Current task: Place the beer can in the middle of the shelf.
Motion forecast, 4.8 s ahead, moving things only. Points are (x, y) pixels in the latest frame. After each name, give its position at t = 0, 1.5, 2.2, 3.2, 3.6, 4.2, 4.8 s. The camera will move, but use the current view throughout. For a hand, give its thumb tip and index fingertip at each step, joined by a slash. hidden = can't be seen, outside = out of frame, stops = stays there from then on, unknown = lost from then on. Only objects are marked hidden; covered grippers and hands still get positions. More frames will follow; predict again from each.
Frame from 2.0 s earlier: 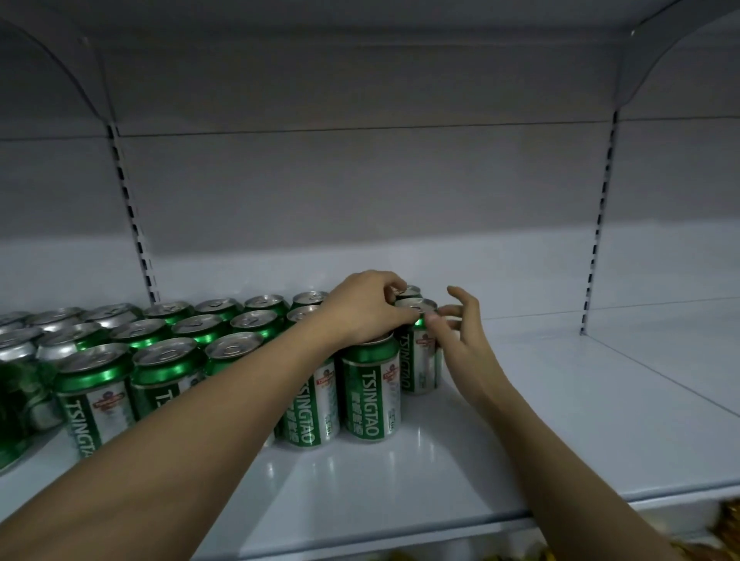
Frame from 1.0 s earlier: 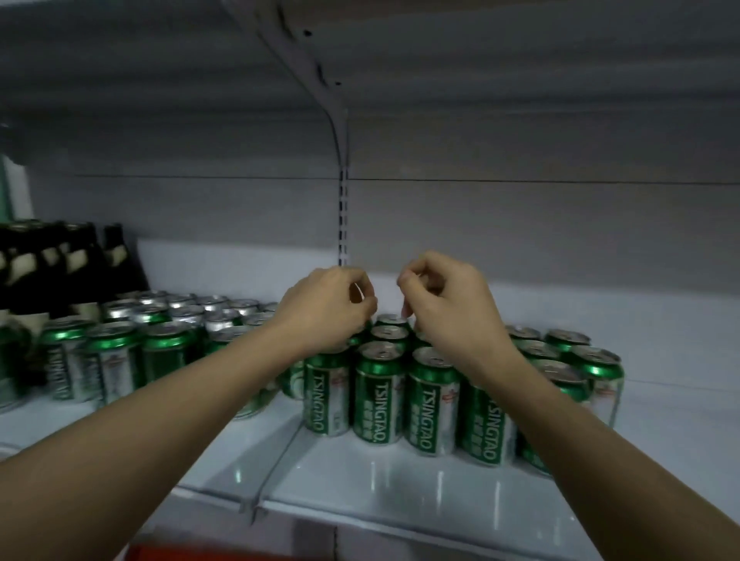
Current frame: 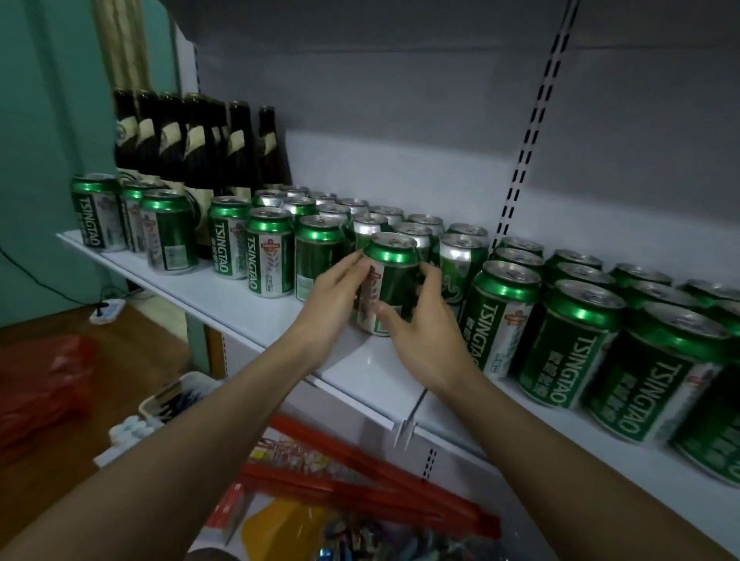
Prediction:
green Tsingtao beer can: (388, 283) (376, 249) (637, 117) outside outside outside outside
left hand: (365, 261)/(378, 258) (394, 230)/(385, 221) (674, 80)/(611, 46) outside outside outside outside
right hand: (375, 301)/(408, 256) (365, 275)/(399, 226) (610, 157)/(674, 96) outside outside outside outside

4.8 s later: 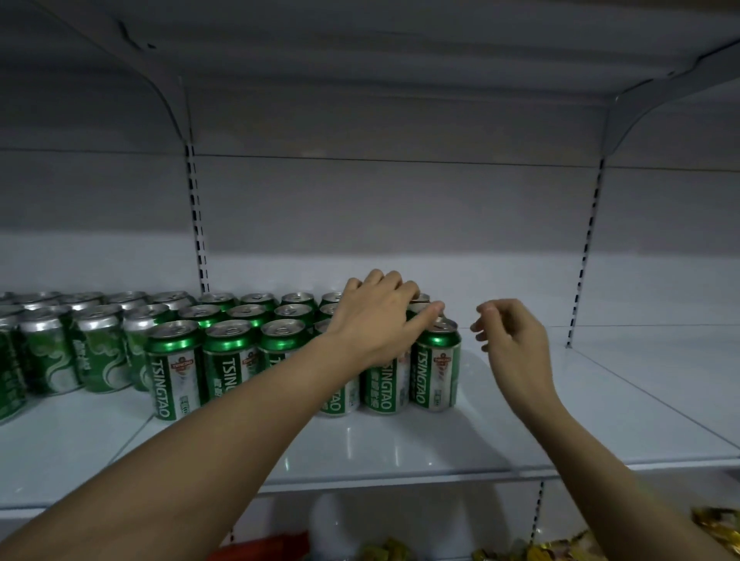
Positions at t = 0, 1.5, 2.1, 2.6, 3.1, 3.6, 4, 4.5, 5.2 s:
green Tsingtao beer can: hidden outside outside outside outside outside (110, 212) (351, 210) (459, 305)
left hand: (439, 300)/(415, 295) outside outside outside outside outside (103, 161)/(108, 162) (346, 171)/(340, 164) (455, 285)/(449, 282)
right hand: (486, 307)/(475, 313) outside/(12, 365) (54, 355)/(15, 355) outside outside/(14, 325) (12, 296)/(10, 293) (121, 234)/(156, 211) (360, 230)/(375, 204) (457, 331)/(463, 310)

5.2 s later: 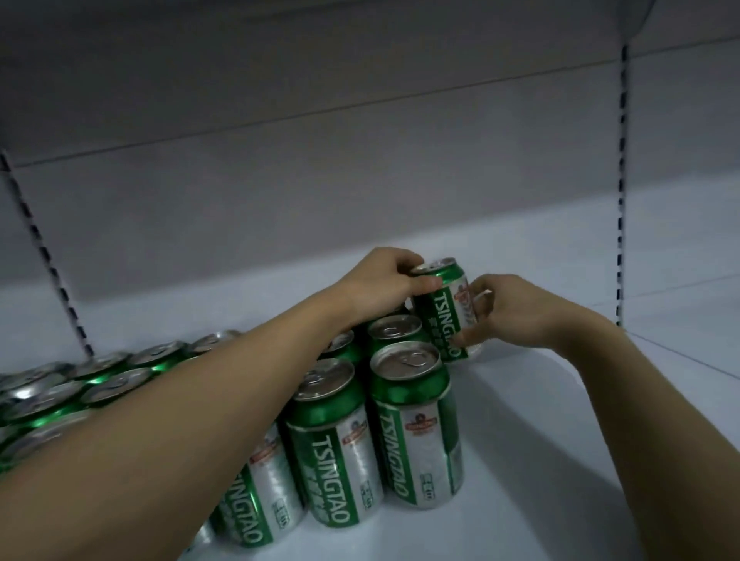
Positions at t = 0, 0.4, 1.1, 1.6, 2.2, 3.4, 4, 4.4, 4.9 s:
green Tsingtao beer can: (446, 310) (445, 331) (437, 317) stops
green Tsingtao beer can: hidden hidden hidden hidden hidden outside hidden outside (473, 244)
left hand: (436, 279)/(429, 275) (439, 311)/(431, 289) (391, 269)/(377, 269) (173, 264)/(172, 275) outside outside outside (76, 113)/(88, 116) (493, 203)/(441, 179)
right hand: (454, 344)/(459, 310) (455, 374)/(446, 345) (416, 234)/(414, 258) (171, 244)/(176, 257) outside outside outside (59, 221)/(133, 154) (466, 269)/(480, 211)

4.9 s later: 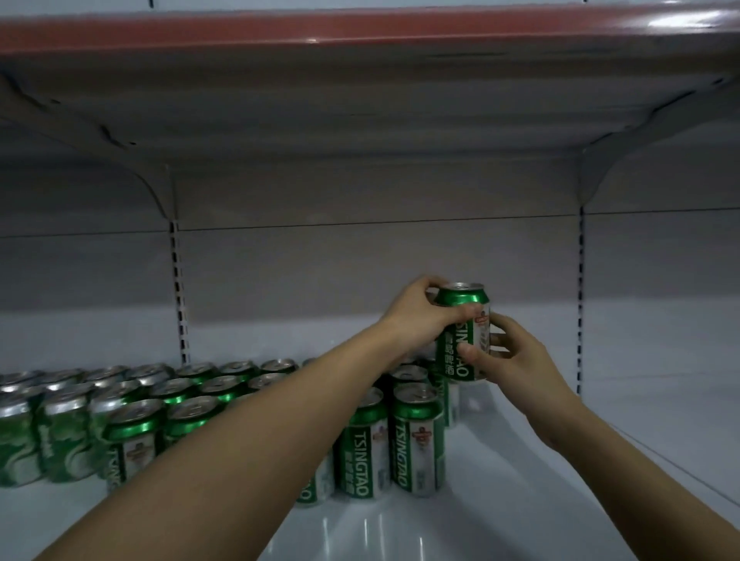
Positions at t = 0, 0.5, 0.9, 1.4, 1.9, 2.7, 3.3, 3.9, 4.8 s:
green Tsingtao beer can: (462, 332) (463, 407) (461, 408) (449, 393) stops
green Tsingtao beer can: outside outside outside outside outside outside outside outside (246, 311)
left hand: (478, 308)/(452, 285) (472, 391)/(445, 375) (467, 390)/(442, 372) (404, 345)/(388, 337) (223, 352)/(210, 357) outside outside outside (257, 271)/(251, 251)
right hand: (460, 343)/(472, 310) (453, 426)/(467, 394) (449, 424)/(467, 396) (454, 344)/(456, 348) (245, 329)/(257, 352) outside outside outside (248, 314)/(281, 291)

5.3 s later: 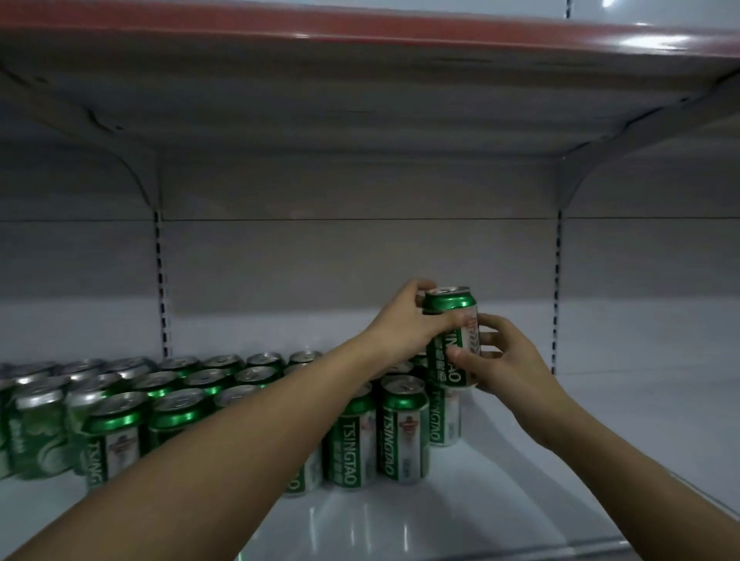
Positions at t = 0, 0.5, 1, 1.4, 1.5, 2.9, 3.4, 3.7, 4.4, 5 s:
green Tsingtao beer can: (451, 338) (458, 424) stops
green Tsingtao beer can: hidden hidden hidden hidden hidden outside outside outside (146, 284) (404, 286)
left hand: (470, 310)/(441, 286) (475, 413)/(459, 383) (439, 360)/(421, 347) (304, 332)/(298, 336) (255, 330)/(252, 340) outside outside outside (137, 243)/(130, 227) (407, 261)/(391, 245)
right hand: (449, 347)/(463, 316) (454, 440)/(470, 412) (463, 353)/(464, 357) (336, 313)/(326, 333) (271, 325)/(262, 345) outside outside outside (201, 285)/(164, 292) (410, 293)/(407, 282)

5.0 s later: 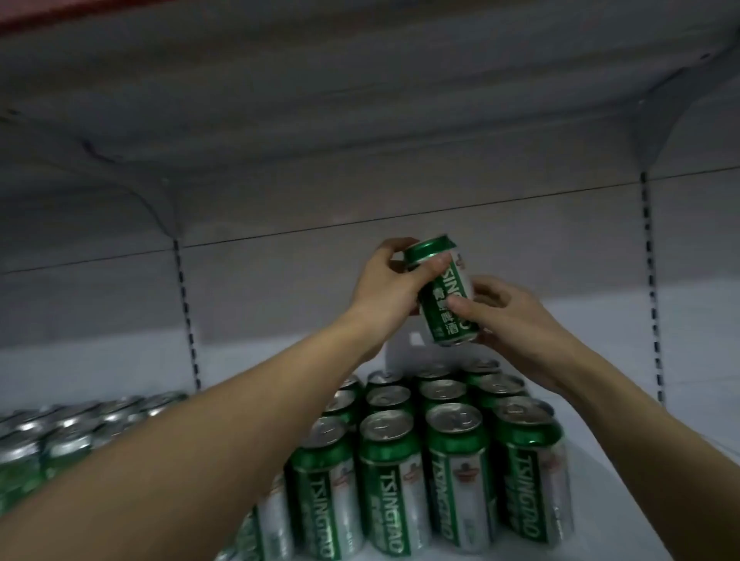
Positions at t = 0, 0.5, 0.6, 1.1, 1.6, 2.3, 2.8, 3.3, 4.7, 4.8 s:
green Tsingtao beer can: (442, 290) (540, 353) (537, 368) (544, 390) (537, 382) hidden hidden hidden hidden hidden
left hand: (443, 259)/(422, 242) (547, 332)/(529, 307) (545, 352)/(528, 326) (543, 359)/(531, 357) (480, 336)/(478, 341) (124, 377)/(132, 379) outside outside outside outside
right hand: (450, 298)/(447, 284) (538, 370)/(544, 344) (540, 387)/(545, 358) (525, 394)/(530, 380) (534, 308)/(524, 324) (118, 366)/(127, 389) outside outside outside outside

